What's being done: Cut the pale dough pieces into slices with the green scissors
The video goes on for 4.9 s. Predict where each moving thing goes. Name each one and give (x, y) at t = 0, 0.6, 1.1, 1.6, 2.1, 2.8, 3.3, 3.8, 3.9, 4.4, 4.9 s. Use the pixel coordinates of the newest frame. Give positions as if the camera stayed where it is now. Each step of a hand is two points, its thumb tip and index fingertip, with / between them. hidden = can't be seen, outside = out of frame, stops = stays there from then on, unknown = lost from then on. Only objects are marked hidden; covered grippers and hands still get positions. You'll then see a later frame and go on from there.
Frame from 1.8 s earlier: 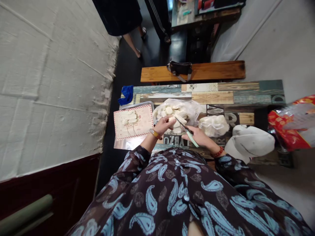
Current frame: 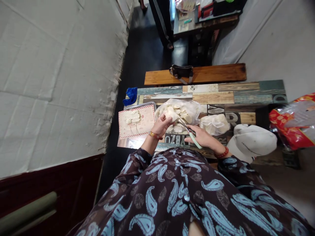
right hand: (186, 139)/(185, 127) (183, 138)/(183, 124) (183, 136)/(183, 125) (184, 136)/(184, 123) (184, 137)/(184, 126) (184, 134)/(184, 125) (184, 133)/(183, 124) (186, 133)/(185, 126) (186, 134)/(185, 125) (184, 136)/(183, 125) (183, 133)/(182, 128)

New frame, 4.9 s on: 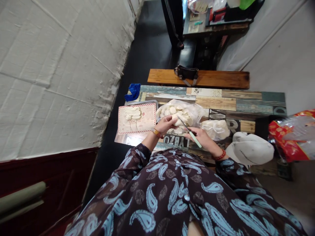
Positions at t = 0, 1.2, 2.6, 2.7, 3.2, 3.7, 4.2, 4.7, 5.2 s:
left hand: (178, 119)/(178, 120) (181, 121)/(176, 122) (176, 121)/(171, 119) (176, 120)/(170, 119) (177, 119)/(171, 119) (177, 120)/(171, 120) (178, 119)/(174, 119) stops

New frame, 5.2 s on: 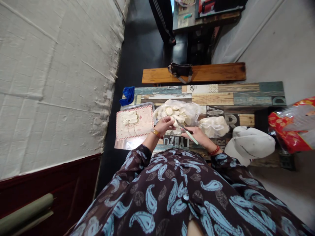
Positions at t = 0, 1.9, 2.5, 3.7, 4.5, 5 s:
green-handled scissors: (187, 132) (199, 112) (206, 104) (222, 121) (228, 130) (201, 126)
small knotted plastic bag of dough: (214, 127) (214, 127) (214, 127) (211, 125) (208, 126) (200, 127)
left hand: (176, 121)/(172, 123) (163, 131)/(168, 123) (143, 124)/(144, 124) (208, 127)/(214, 122) (203, 124)/(203, 126) unknown
right hand: (182, 135)/(181, 131) (195, 118)/(199, 113) (199, 109)/(204, 102) (217, 127)/(222, 120) (221, 130)/(226, 125) (197, 131)/(201, 125)

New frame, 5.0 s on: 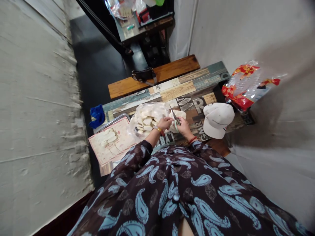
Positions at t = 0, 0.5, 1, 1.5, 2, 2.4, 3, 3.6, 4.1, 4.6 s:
green-handled scissors: (176, 119) (182, 122) (181, 124) (179, 121) (186, 118) (175, 118) (169, 122) (178, 122) (179, 122) (184, 125)
small knotted plastic bag of dough: (176, 121) (178, 125) (178, 128) (178, 127) (178, 128) (173, 134) (158, 143) (152, 140) (156, 139) (156, 139)
right hand: (174, 125)/(176, 118) (177, 127)/(179, 121) (179, 129)/(179, 122) (180, 128)/(180, 120) (181, 121)/(183, 114) (174, 125)/(170, 118) (166, 125)/(165, 124) (177, 128)/(176, 122) (173, 128)/(171, 126) (157, 137)/(157, 138)

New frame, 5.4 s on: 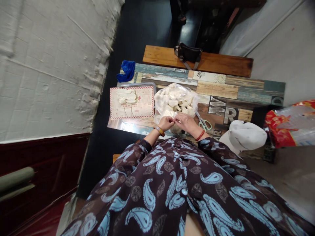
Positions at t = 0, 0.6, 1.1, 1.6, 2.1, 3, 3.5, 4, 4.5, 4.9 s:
small knotted plastic bag of dough: (173, 122) (170, 123) (171, 121) (171, 120) (170, 121) (168, 127) (173, 133) stops
left hand: (174, 123)/(175, 124) (171, 125)/(172, 126) (172, 125)/(172, 126) (172, 124)/(172, 125) (171, 126)/(173, 127) (170, 124)/(170, 126) (173, 130)/(172, 130) stops
right hand: (176, 121)/(175, 122) (178, 123)/(177, 124) (175, 124)/(174, 124) (176, 123)/(176, 124) (174, 126)/(174, 127) (174, 124)/(174, 126) (177, 128)/(177, 126) (175, 128)/(175, 129) stops

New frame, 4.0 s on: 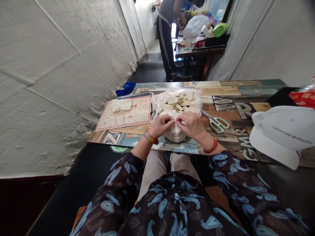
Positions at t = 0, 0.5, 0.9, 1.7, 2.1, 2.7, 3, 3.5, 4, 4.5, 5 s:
left hand: (174, 121)/(173, 124) (175, 121)/(174, 123) (173, 122)/(173, 124) (170, 122)/(171, 124) (172, 122)/(171, 125) (174, 123)/(174, 125) (176, 122)/(175, 124) (171, 121)/(170, 122) (169, 126)/(170, 127) (169, 123)/(167, 122) (167, 121)/(168, 120)
right hand: (177, 121)/(178, 123) (179, 120)/(180, 123) (178, 122)/(178, 124) (175, 121)/(175, 125) (176, 121)/(176, 123) (177, 124)/(178, 125) (177, 123)/(179, 125) (174, 122)/(173, 120) (173, 117)/(173, 116) (175, 114)/(177, 111) (173, 114)/(176, 108)

